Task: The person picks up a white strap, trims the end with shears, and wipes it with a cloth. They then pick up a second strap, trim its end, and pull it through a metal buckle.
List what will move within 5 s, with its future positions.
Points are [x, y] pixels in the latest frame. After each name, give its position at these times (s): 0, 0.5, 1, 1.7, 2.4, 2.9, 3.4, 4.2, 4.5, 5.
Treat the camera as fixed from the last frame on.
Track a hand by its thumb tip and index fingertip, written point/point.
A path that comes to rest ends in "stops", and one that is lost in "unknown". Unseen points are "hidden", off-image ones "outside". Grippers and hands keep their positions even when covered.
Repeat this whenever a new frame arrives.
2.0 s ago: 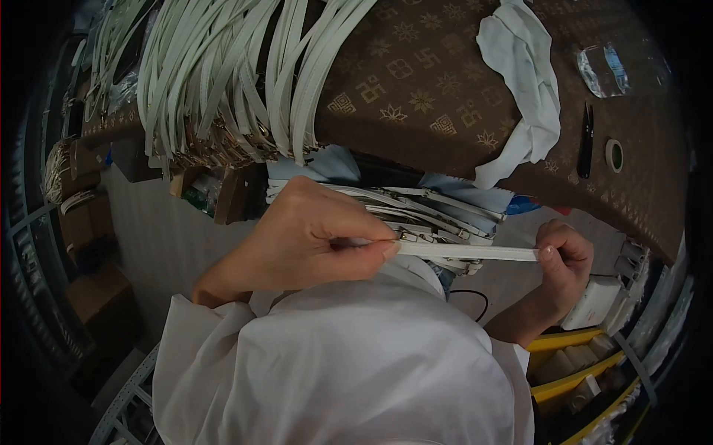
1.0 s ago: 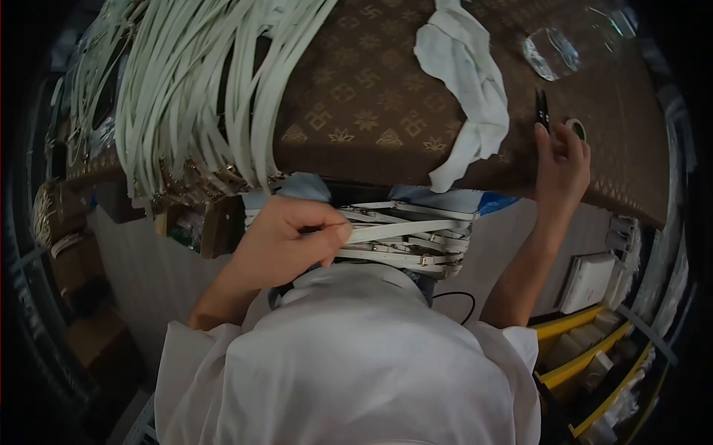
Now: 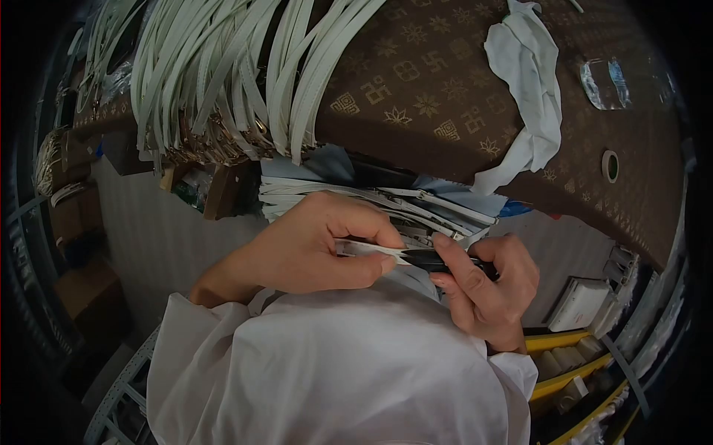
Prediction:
white strap with gold clasps: [388, 255] [388, 256] [408, 255] [410, 243] [447, 187] [444, 133] [451, 168] [455, 178] [455, 176] [460, 172]
black thread snips: [442, 261] [444, 264] [465, 257] [589, 143] [589, 143] [583, 138] [528, 210] [463, 222] [463, 226] [466, 212]
left hand: [382, 268]/[395, 259] [385, 273]/[401, 262] [385, 268]/[400, 258] [380, 227]/[397, 217] [401, 256]/[415, 225] [412, 157]/[443, 181] [429, 217]/[456, 197] [430, 229]/[456, 211] [428, 227]/[454, 209] [423, 216]/[455, 182]
right hand: [429, 284]/[442, 238] [429, 281]/[441, 243] [438, 272]/[449, 233] [434, 255]/[425, 248] [464, 239]/[455, 224] [588, 139]/[595, 134] [533, 207]/[538, 177] [446, 234]/[474, 195] [448, 234]/[475, 200] [457, 226]/[486, 188]

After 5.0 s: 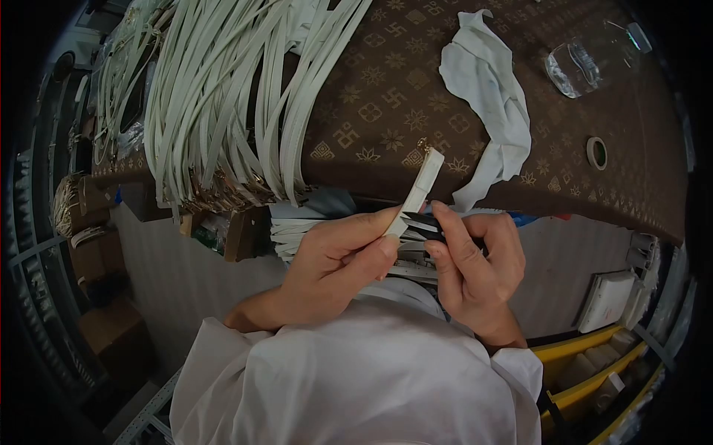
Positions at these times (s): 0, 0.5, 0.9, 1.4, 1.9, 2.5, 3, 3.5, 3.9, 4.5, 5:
white strap with gold clasps: [416, 197] [418, 203] [381, 184] [245, 254] hidden hidden hidden hidden hidden hidden hidden
white strap with gold clasps: hidden hidden hidden hidden hidden [433, 234] [440, 242] [389, 281] [424, 278] [441, 287] [432, 275]
black thread snips: [438, 230] [495, 195] [565, 145] stops
left hand: [385, 240]/[415, 206] [392, 246]/[422, 212] [360, 216]/[403, 238] [60, 203]/[59, 197] [78, 173]/[77, 159] [139, 217]/[133, 203] [412, 241]/[424, 229] [346, 279]/[359, 255] [386, 288]/[392, 279] [420, 296]/[426, 283] [432, 276]/[418, 277]
right hand: [425, 244]/[439, 206] [479, 208]/[504, 176] [438, 246]/[443, 200] [547, 312]/[549, 302] unknown

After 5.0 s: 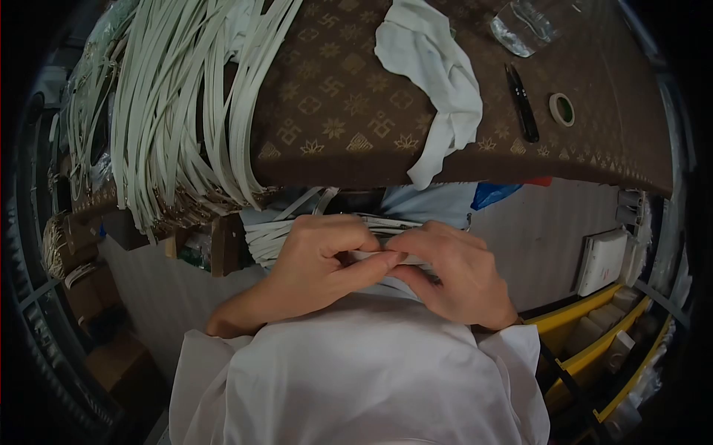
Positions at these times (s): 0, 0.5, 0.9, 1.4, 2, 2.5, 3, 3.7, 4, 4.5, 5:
white strap with gold clasps: [388, 257] [371, 235] [379, 251] [358, 259] [369, 265] [390, 259] [391, 252] [382, 240] [403, 255] [402, 264] [385, 208]
black thread snips: [522, 103] [517, 96] [490, 185] [410, 249] [413, 255] [430, 242] [454, 211] [450, 246] [473, 225] [468, 236] [450, 225]
left hand: [388, 258]/[375, 262] [364, 240]/[354, 249] [356, 251]/[352, 258] [361, 272]/[364, 276] [360, 280]/[366, 286] [369, 268]/[381, 272] [357, 270]/[380, 263] [369, 260]/[386, 243] [371, 262]/[386, 246] [381, 272]/[393, 257] [367, 243]/[390, 228]
right hand: [388, 271]/[399, 248] [521, 98]/[528, 98] [493, 170]/[487, 144] [407, 266]/[392, 232] [407, 270]/[394, 239] [407, 257]/[415, 213] [422, 231]/[431, 207] [419, 248]/[421, 223] [445, 248]/[432, 250] [441, 255]/[428, 259] [434, 240]/[442, 190]

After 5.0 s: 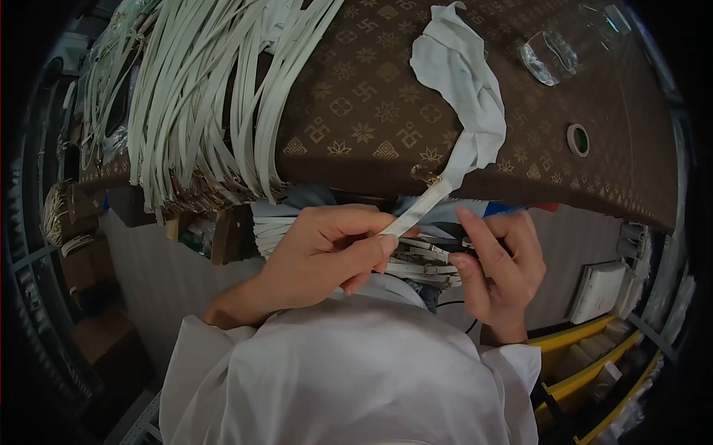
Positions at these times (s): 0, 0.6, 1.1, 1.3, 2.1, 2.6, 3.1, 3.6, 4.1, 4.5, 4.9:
white strap with gold clasps: [410, 217] [396, 246] [397, 251] [398, 253] [394, 258] [399, 251] [355, 175] [353, 193] [350, 196] [351, 199] [367, 204]
black thread snips: [468, 240] [438, 252] [438, 256] [438, 259] [437, 261] [455, 247] [424, 216] [418, 223] [413, 220] [411, 222] [496, 174]
left hand: [390, 249]/[412, 237] [379, 251]/[396, 262] [377, 260]/[389, 269] [381, 259]/[392, 268] [380, 260]/[399, 271] [378, 256]/[398, 262] [369, 207]/[386, 183] [344, 201]/[370, 183] [345, 207]/[371, 190] [348, 209]/[371, 192] [352, 210]/[379, 193]
right hand: [451, 253]/[467, 207] [432, 270]/[431, 228] [434, 273]/[430, 231] [433, 276]/[430, 235] [433, 279]/[432, 240] [444, 266]/[450, 223] [384, 226]/[395, 202] [408, 239]/[427, 186] [404, 233]/[413, 189] [407, 233]/[414, 193] [489, 183]/[507, 145]

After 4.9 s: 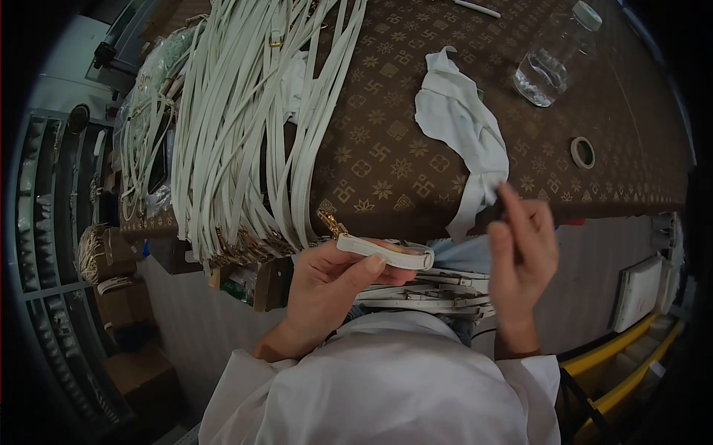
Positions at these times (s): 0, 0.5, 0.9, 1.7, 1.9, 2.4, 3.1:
white strap with gold clasps: [385, 254] [436, 250] [498, 287] [458, 282] [449, 286] stops
black thread snips: [501, 208] [563, 149] stops
left hand: [373, 260]/[395, 244] [432, 263]/[452, 229] [341, 286]/[352, 267] [364, 301]/[368, 304] [348, 307]/[366, 306] [351, 316]/[371, 308] [359, 310]/[357, 309]
right hand: [488, 222]/[499, 185] [443, 287]/[435, 262] [670, 284]/[662, 278] [582, 254]/[569, 271] [571, 257]/[556, 267] [564, 256]/[550, 262] [561, 263]/[547, 273]

